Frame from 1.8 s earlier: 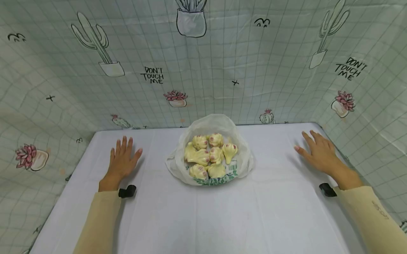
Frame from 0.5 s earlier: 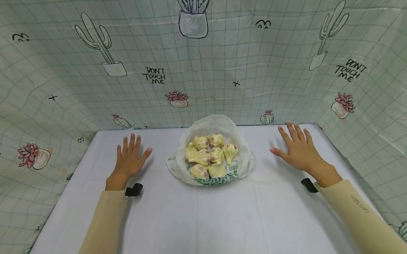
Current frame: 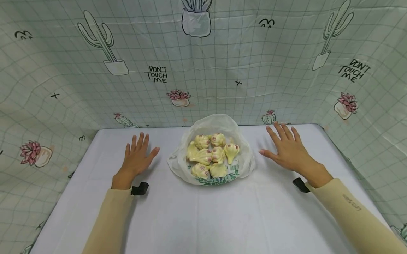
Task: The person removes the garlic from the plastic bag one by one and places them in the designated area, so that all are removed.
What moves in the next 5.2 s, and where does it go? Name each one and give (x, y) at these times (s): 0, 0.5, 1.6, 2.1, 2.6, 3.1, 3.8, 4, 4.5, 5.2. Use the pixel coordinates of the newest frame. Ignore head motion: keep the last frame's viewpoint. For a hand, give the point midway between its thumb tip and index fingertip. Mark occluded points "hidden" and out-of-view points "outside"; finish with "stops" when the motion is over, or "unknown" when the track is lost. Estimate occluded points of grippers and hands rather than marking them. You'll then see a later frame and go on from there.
garlic bulb: (232, 151) (232, 151) (232, 151) (232, 151) (230, 152) (230, 154) (231, 156) (231, 154) (241, 139) (269, 133)
left hand: (156, 140) (165, 140) (183, 145) (184, 147) stops
right hand: (265, 139) (253, 141) (235, 145) (233, 148) (232, 150) (234, 151) (235, 153) (235, 151) (246, 139) (273, 133)

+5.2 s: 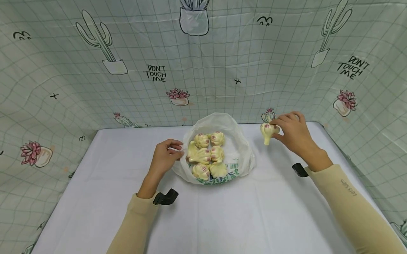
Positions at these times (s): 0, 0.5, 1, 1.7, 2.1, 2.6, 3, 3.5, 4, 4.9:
right hand: (273, 131) (275, 135) (272, 133) (269, 130) (261, 134) (233, 151) (221, 163) (222, 168) (225, 169) (228, 169)

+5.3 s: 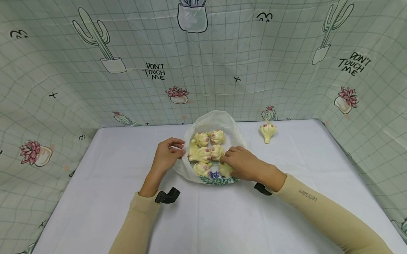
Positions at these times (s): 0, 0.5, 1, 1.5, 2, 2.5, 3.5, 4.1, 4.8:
garlic bulb: (226, 169) (227, 169) (229, 158) (242, 149) (262, 141) (280, 135) (288, 132) stops
right hand: (228, 168) (228, 167) (229, 159) (241, 150) (260, 142) (277, 136) (287, 129) stops

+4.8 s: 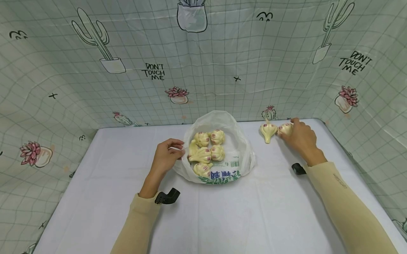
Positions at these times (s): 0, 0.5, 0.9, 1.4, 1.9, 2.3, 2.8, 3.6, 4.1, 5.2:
garlic bulb: (203, 169) (203, 169) (203, 169) (203, 169) (203, 169) (201, 168) (202, 169) (203, 170) (209, 165) (261, 145)
right hand: (287, 127) (273, 130) (240, 146) (215, 162) (206, 165) (206, 170) (207, 171) (206, 171) (213, 166) (266, 147)

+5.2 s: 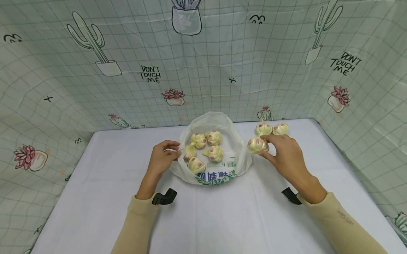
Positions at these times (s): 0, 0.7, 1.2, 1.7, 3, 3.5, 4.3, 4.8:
garlic bulb: (257, 145) (286, 142) (297, 141) (299, 138) (297, 135) stops
right hand: (261, 147) (289, 143) (300, 141) (301, 139) (299, 135) (300, 135) (267, 138) (240, 147)

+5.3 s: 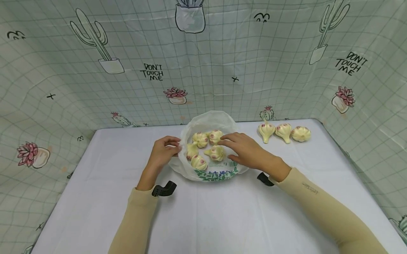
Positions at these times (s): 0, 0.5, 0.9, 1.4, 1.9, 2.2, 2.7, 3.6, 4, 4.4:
garlic bulb: (217, 153) (216, 155) (217, 156) (219, 159) (219, 153) (225, 148) (250, 143) (273, 151) (272, 152) (270, 150)
right hand: (224, 151) (217, 154) (218, 156) (220, 158) (221, 155) (227, 150) (253, 145) (274, 152) (272, 152) (271, 148)

